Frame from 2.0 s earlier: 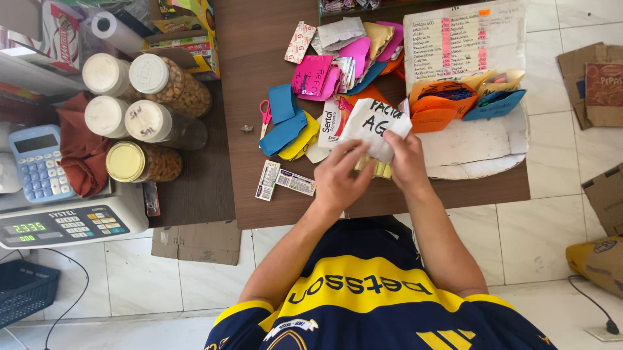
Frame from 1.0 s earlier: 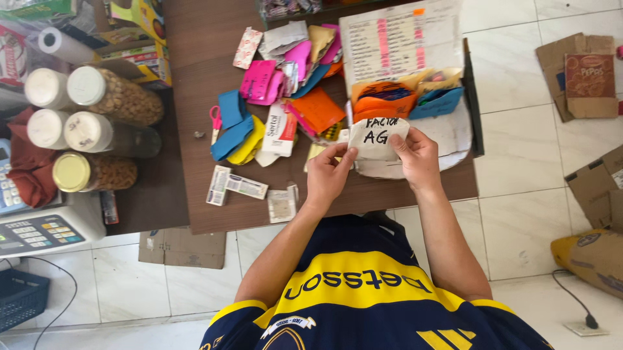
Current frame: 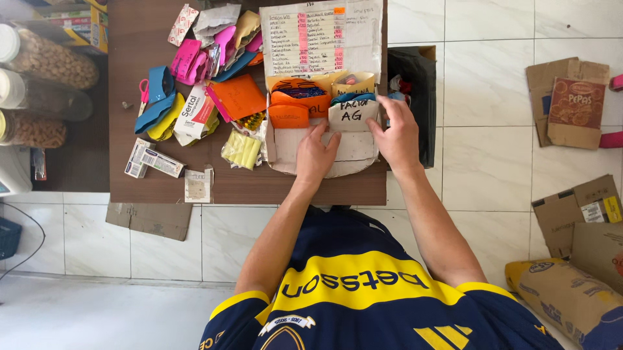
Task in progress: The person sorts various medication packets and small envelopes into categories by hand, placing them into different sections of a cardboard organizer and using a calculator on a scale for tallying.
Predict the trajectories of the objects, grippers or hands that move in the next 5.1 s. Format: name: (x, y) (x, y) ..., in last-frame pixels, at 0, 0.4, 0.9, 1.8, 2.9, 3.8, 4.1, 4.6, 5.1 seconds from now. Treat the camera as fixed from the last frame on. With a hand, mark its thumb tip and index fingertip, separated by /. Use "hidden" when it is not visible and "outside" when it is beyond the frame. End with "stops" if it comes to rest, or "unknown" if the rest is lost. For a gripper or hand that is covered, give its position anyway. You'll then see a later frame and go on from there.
orange paper envelope: (238, 96) (238, 96) (238, 96) (220, 94) (210, 116) (283, 125) (309, 126) (290, 123) (285, 120)
left hand: (337, 135)/(326, 120) (338, 135)/(325, 118) (278, 146)/(277, 140) (201, 141)/(201, 133) (193, 130)/(180, 108) (275, 142)/(273, 132) (298, 140)/(295, 121) (288, 146)/(271, 117) (282, 150)/(272, 122)
right hand: (368, 119)/(379, 97) (369, 119)/(379, 95) (282, 136)/(278, 127) (234, 96)/(231, 88) (236, 114)/(238, 104) (303, 127)/(321, 109) (331, 129)/(343, 110) (316, 125)/(322, 109) (309, 125)/(321, 102)

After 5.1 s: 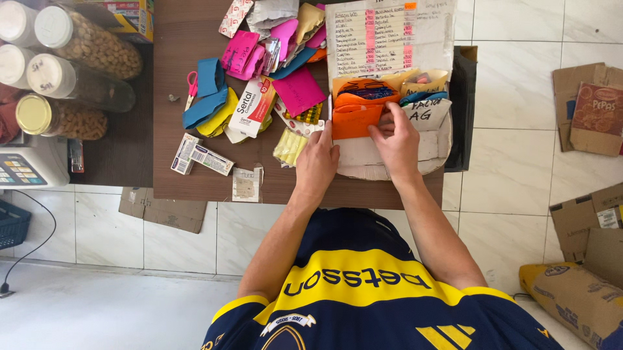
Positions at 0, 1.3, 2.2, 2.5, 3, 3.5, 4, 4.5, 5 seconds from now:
pink paper envelope with faint writing: (299, 91) (300, 89) (302, 112) (299, 108) (313, 109) (305, 109) (348, 115) (410, 120) (422, 118)
left hand: (336, 149)/(328, 121) (295, 111)/(297, 113) (280, 121)/(283, 117) (277, 123)/(280, 118) (306, 139)/(294, 125) (316, 141)/(305, 122) (350, 153)/(345, 133) (406, 168)/(403, 138) (422, 190)/(410, 159)
right hand: (371, 126)/(387, 102) (301, 119)/(297, 94) (306, 107)/(308, 105) (291, 115)/(296, 109) (306, 121)/(310, 108) (329, 114)/(309, 114) (367, 122)/(363, 115) (429, 126)/(432, 117) (449, 120)/(452, 117)

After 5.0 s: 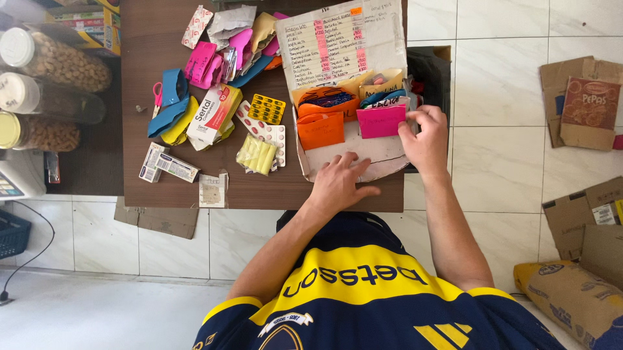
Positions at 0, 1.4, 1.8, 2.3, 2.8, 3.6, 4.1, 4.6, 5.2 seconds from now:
blue paper envelope labeled Sertal: (173, 87) (173, 87) (173, 87) (173, 87) (172, 86) (156, 85) (177, 97) (175, 101) (195, 107)
left hand: (379, 193)/(369, 162) (377, 165)/(372, 139) (333, 175)/(331, 164) (215, 147)/(210, 139) (162, 99)/(158, 87) (136, 87)/(124, 66) (152, 105)/(149, 91) (158, 118)/(146, 102) (161, 110)/(165, 99)
right hand: (404, 123)/(407, 120) (400, 130)/(412, 113) (384, 131)/(393, 128) (239, 131)/(239, 124) (170, 98)/(178, 89) (165, 87)/(158, 67) (179, 102)/(180, 87) (174, 101)/(183, 91) (197, 99)/(197, 104)

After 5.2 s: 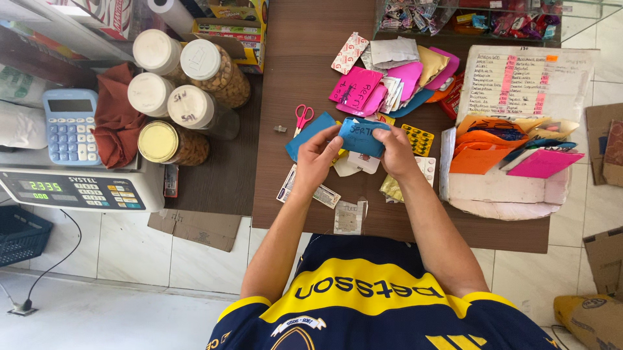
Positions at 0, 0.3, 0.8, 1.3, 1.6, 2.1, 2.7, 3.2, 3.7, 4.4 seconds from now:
orange paper envelope: (476, 159) (476, 159) (476, 159) (476, 159) (490, 159) (478, 158) (478, 165) (479, 175) (478, 165) (480, 161)
blue paper envelope labeled Sertal: (363, 136) (366, 138) (447, 159) (529, 176) (544, 174) (537, 171) (534, 164) (520, 164) (524, 158) (529, 156)
left hand: (340, 139)/(340, 126) (344, 138)/(345, 132) (422, 165)/(422, 157) (498, 179)/(499, 168) (496, 169)/(496, 145) (473, 165)/(475, 140) (480, 178)/(480, 165) (478, 179)/(481, 166) (476, 168)/(477, 152) (475, 163)/(475, 144)
right hand: (374, 129)/(369, 134) (386, 135)/(375, 119) (458, 165)/(468, 150) (533, 184)/(547, 176) (546, 184)/(556, 180) (536, 177)/(545, 168) (533, 171)/(536, 163) (523, 170)/(527, 165) (517, 178)/(520, 163) (497, 183)/(500, 167)

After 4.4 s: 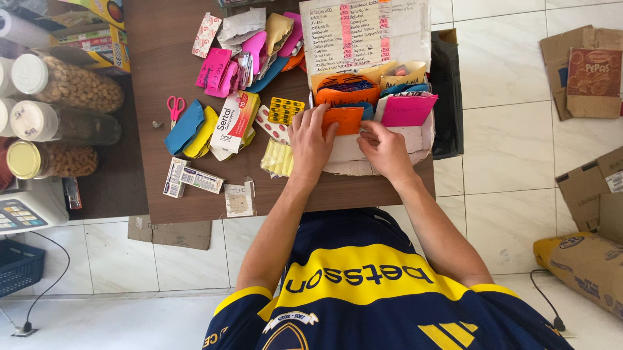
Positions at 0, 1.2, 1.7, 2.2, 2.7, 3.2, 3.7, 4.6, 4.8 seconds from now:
orange paper envelope: (343, 121) (358, 121) (388, 121) (406, 118) (407, 118) (406, 117) (400, 119) stops
blue paper envelope labeled Sertal: (356, 108) (356, 108) (356, 108) (360, 110) (343, 113) (339, 113) (327, 114) stops
left hand: (336, 124)/(327, 104) (351, 127)/(341, 106) (373, 132)/(370, 105) (350, 121)/(355, 111) (332, 123)/(337, 114) (338, 126)/(336, 113) (290, 149)/(286, 139) (235, 154)/(220, 131) (221, 135)/(209, 117)
right hand: (359, 140)/(360, 123) (371, 127)/(379, 111) (400, 125)/(409, 109) (417, 121)/(435, 103) (416, 123)/(446, 92) (414, 123)/(447, 90) (385, 128)/(398, 112) (236, 136)/(247, 118) (232, 124)/(245, 107)

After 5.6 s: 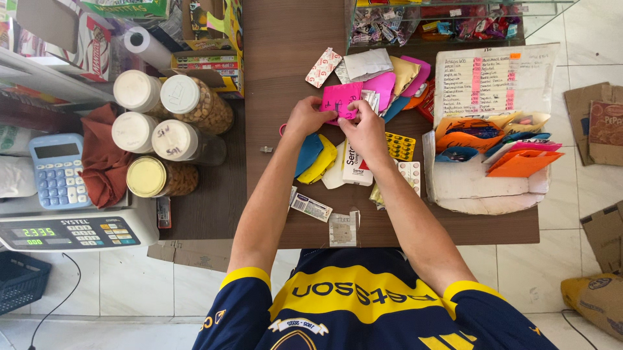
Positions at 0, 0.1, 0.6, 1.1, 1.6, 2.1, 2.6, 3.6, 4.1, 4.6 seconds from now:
blue paper envelope labeled Sertal: (456, 155) (456, 155) (456, 155) (456, 155) (456, 155) (468, 156) (468, 158) (474, 160) (477, 162) (482, 168)
pink paper envelope labeled Refri: (342, 100) (344, 98) (374, 124) (411, 150) (493, 160) (519, 143) (478, 143) (469, 145) (480, 146) (483, 153)
left hand: (337, 115)/(323, 103) (341, 118)/(326, 105) (345, 135)/(345, 135) (384, 170)/(382, 169) (464, 178)/(460, 173) (462, 167)/(463, 164) (461, 165)/(462, 163) (455, 165)/(458, 160) (457, 169)/(459, 158) (445, 180)/(452, 169)
right hand: (340, 120)/(348, 108) (344, 119)/(349, 111) (391, 123)/(390, 113) (431, 147)/(440, 129) (519, 155)/(529, 143) (544, 143)/(553, 140) (490, 142)/(498, 127) (490, 134)/(492, 133) (504, 133)/(509, 130) (495, 157)/(493, 155)

